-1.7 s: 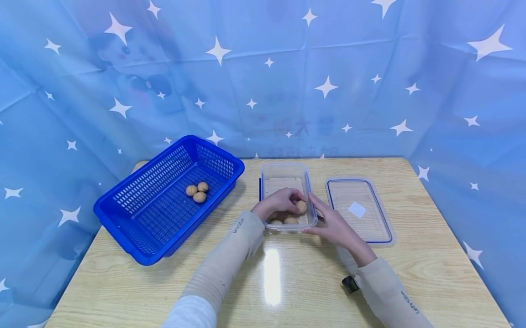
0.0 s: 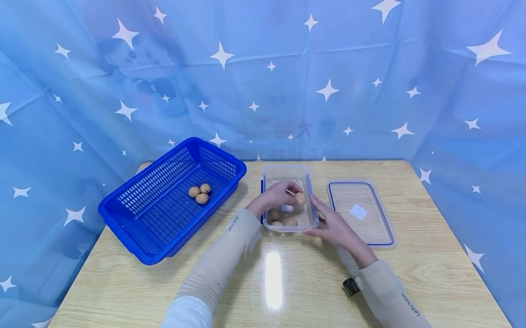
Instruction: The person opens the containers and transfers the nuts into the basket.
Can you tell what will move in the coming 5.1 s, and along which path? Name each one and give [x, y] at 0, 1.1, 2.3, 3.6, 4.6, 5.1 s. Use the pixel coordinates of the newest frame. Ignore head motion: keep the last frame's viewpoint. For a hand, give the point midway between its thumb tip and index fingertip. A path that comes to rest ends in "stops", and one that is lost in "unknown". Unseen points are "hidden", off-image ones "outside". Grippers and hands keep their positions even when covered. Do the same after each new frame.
light brown walnut: [300, 198] [289, 181] [259, 159] [209, 159] [187, 173] [183, 182]
left hand: [308, 199] [296, 180] [265, 158] [215, 158] [194, 171] [189, 180]

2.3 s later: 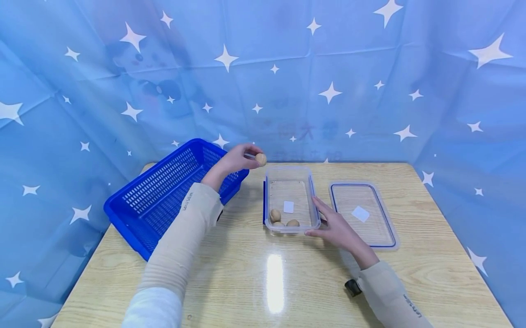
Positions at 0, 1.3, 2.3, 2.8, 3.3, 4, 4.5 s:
light brown walnut: [261, 159] [212, 160] [191, 174] [187, 182] [187, 189] [188, 194] [188, 194]
left hand: [268, 159] [218, 159] [197, 171] [193, 180] [191, 188] [194, 194] [190, 184]

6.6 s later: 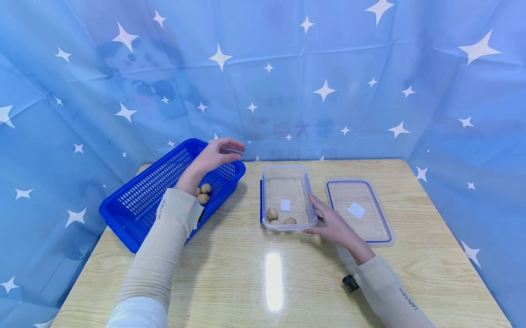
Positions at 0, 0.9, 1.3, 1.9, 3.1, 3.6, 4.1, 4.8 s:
light brown walnut: [290, 222] [290, 222] [290, 222] [290, 222] [300, 220] [298, 212] [293, 199] [278, 170]
left hand: [248, 151] [277, 170] [290, 186] [301, 206] [309, 222] [307, 211] [302, 198] [286, 167]

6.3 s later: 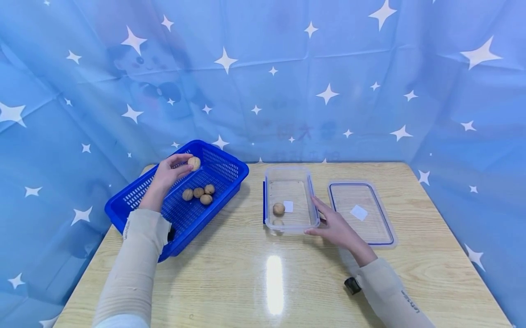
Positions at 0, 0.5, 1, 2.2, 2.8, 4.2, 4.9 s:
light brown walnut: [194, 163] [183, 176] [181, 185] [186, 186] stops
left hand: [197, 159] [188, 173] [185, 183] [184, 171] [195, 155] [260, 150] [287, 174]

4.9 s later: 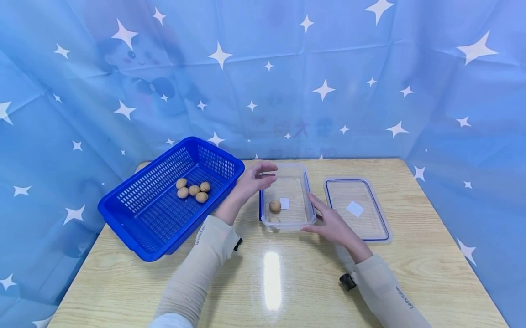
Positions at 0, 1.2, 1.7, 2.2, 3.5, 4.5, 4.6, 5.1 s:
light brown walnut: [275, 207] hidden [303, 217] [303, 217] [291, 194] [239, 160] [232, 158] [199, 160]
left hand: [283, 172] [308, 210] [311, 217] [311, 218] [300, 194] [247, 158] [239, 157] [205, 157]

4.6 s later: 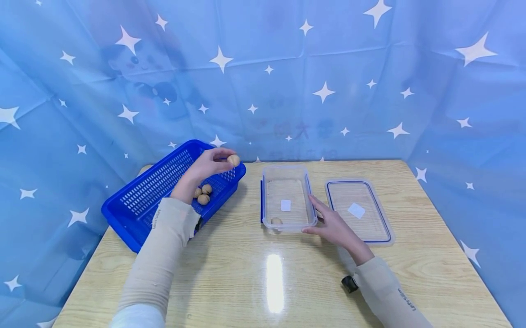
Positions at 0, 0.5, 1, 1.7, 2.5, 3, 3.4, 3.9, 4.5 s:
light brown walnut: [233, 160] [201, 162] [180, 173] [174, 184] [174, 191] stops
left hand: [240, 159] [206, 159] [185, 171] [178, 182] [182, 191] [177, 187] [178, 175] [188, 157] [210, 142]

